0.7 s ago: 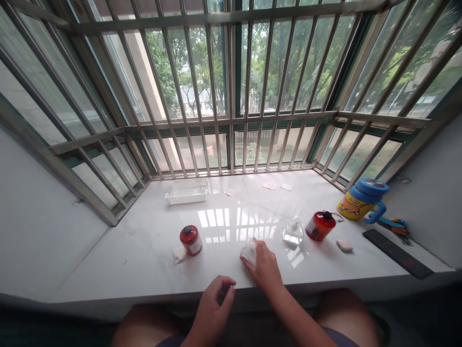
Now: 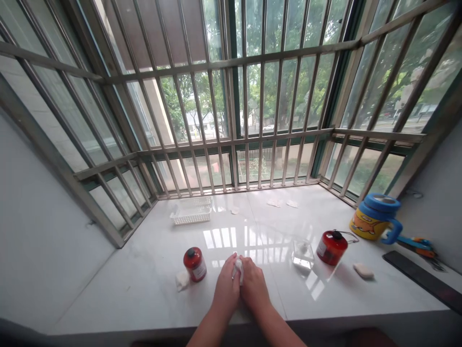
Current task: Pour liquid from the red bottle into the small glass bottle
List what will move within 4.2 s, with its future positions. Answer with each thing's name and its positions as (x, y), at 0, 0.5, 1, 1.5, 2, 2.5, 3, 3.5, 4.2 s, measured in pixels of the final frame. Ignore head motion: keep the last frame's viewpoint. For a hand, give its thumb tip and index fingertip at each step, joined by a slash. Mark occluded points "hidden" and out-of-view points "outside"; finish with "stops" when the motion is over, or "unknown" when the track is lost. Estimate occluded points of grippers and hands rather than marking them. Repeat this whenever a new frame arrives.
white spray pump top: (238, 263) (238, 262) (238, 263) (238, 263) (238, 264) (238, 263) (237, 254) (231, 252) (188, 253)
left hand: (238, 271)/(241, 258) (244, 273)/(235, 260) (245, 272)/(236, 260) (238, 271)/(240, 261) (238, 271)/(237, 262) (239, 269)/(240, 263) (237, 256)/(236, 253) (232, 255)/(232, 251) (189, 256)/(188, 252)

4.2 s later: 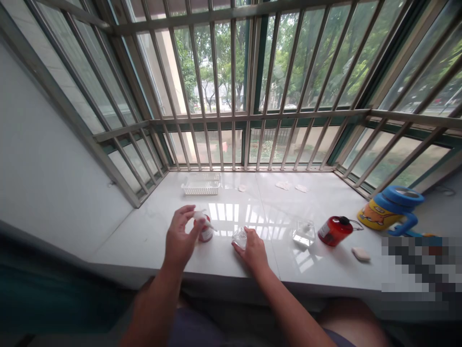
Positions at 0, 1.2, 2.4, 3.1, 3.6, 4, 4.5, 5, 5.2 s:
small clear glass bottle: (241, 239) (241, 240) (244, 244) (243, 243) (243, 242) (243, 243) (243, 242) (257, 248) (257, 248)
white spray pump top: (200, 217) (189, 226) stops
red bottle with label: (204, 230) (216, 229) (221, 226) (230, 224) (230, 224) (230, 224) (234, 224) (230, 241) (230, 241)
small black bottle cap: hidden (213, 218) (220, 216) (211, 214) (210, 220) (209, 225) (208, 232) stops
left hand: (201, 219)/(199, 216) (217, 218)/(217, 213) (227, 218)/(216, 209) (214, 215)/(213, 205) (218, 234)/(218, 224) (214, 224)/(217, 216) (242, 226)/(234, 214) (237, 245)/(230, 230) (240, 247)/(231, 231)
right hand: (237, 242)/(243, 229) (236, 241)/(243, 229) (239, 246)/(247, 233) (239, 247)/(247, 232) (239, 247)/(247, 232) (239, 246)/(246, 232) (239, 248)/(246, 231) (251, 257)/(265, 231) (248, 253)/(265, 236)

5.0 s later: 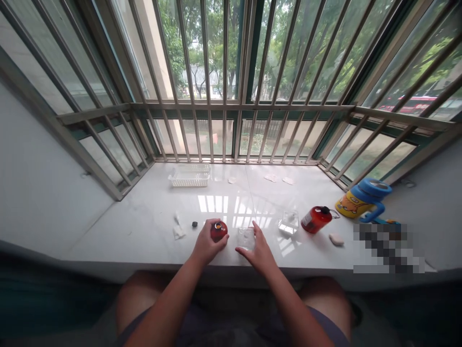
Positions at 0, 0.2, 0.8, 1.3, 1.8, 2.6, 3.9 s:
small clear glass bottle: (245, 237) (245, 238) (247, 238) (254, 243) (257, 244) (259, 241) (255, 238)
red bottle with label: (219, 231) (219, 232) (216, 230) (227, 237) (234, 242) stops
left hand: (226, 236)/(219, 222) (228, 237)/(220, 222) (222, 241)/(214, 212) (235, 249)/(230, 228) (238, 256)/(238, 232) stops
right hand: (239, 246)/(254, 221) (236, 243)/(253, 226) (243, 243)/(256, 227) (251, 253)/(254, 233) (256, 256)/(256, 231) (260, 251)/(252, 226) (262, 247)/(247, 224)

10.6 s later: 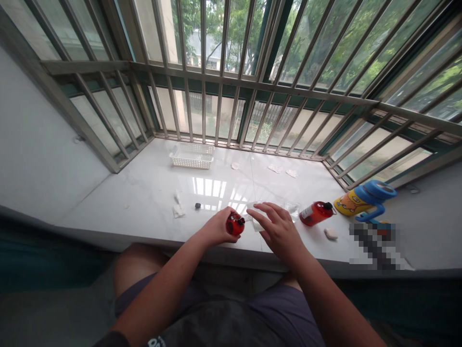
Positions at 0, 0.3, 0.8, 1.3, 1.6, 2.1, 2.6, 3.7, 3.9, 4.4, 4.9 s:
small clear glass bottle: (256, 218) (256, 217) (255, 214) (254, 212) (253, 212) (252, 210) (249, 209) (243, 207) (242, 207) (240, 206) (236, 206)
right hand: (266, 225)/(249, 211) (267, 223)/(249, 212) (264, 221)/(249, 212) (262, 222)/(246, 213) (262, 221)/(246, 213) (262, 221)/(244, 214) (262, 219)/(241, 214) (256, 218)/(238, 215) (256, 218)/(238, 215) (255, 217)/(236, 215) (249, 217)/(232, 215)

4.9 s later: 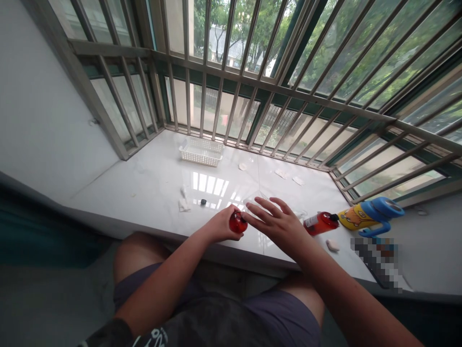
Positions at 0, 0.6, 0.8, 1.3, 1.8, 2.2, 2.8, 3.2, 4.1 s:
small clear glass bottle: (250, 206) (246, 206) (247, 207) (249, 219) (250, 221) (257, 224) stops
red bottle with label: (238, 223) (237, 223) (237, 222) (230, 217) stops
small black bottle cap: (203, 201) (203, 201) (203, 201) (203, 201) (203, 201) (203, 201) (230, 235) (243, 249) (240, 243)
left hand: (242, 237)/(241, 216) (241, 237)/(239, 215) (240, 237)/(239, 215) (238, 232)/(233, 209) (219, 233)/(219, 198) (203, 207)/(205, 199) (230, 236)/(229, 234) (242, 248)/(242, 248) (240, 241)/(241, 251)
right hand: (259, 219)/(243, 215) (258, 219)/(241, 216) (259, 219)/(241, 214) (247, 225)/(254, 210) (245, 228)/(261, 213) (257, 250)/(265, 237) (243, 263)/(246, 248) (244, 255)/(246, 244) (237, 248)/(242, 241)

